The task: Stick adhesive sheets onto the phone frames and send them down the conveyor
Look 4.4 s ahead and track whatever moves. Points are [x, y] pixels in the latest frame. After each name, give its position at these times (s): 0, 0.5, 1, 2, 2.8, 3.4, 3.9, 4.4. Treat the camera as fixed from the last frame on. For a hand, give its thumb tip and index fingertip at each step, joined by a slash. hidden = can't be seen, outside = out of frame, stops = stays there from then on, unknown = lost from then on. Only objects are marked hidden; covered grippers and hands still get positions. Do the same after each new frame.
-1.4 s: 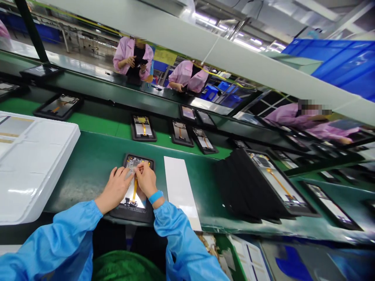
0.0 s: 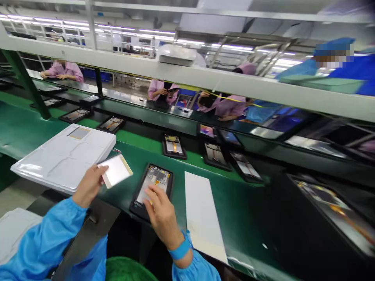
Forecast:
white adhesive sheet: [115, 171] [166, 208] [180, 230] [181, 228] [192, 255] [150, 214] [139, 194] [153, 189]
tan backing strip: [126, 165] [173, 206] [188, 237] [176, 232] hidden hidden hidden hidden
left hand: [108, 165]/[105, 167] [162, 194]/[162, 190] [178, 218]/[178, 215] [177, 212]/[177, 203] [184, 225]/[193, 227] [143, 201]/[144, 195] [139, 185]/[140, 180] [154, 183]/[154, 178]
right hand: [150, 199]/[145, 190] [181, 230]/[170, 221] [224, 245]/[218, 241] [176, 253]/[167, 244] outside [165, 219]/[162, 205] [160, 186]/[157, 187] [173, 184]/[171, 181]

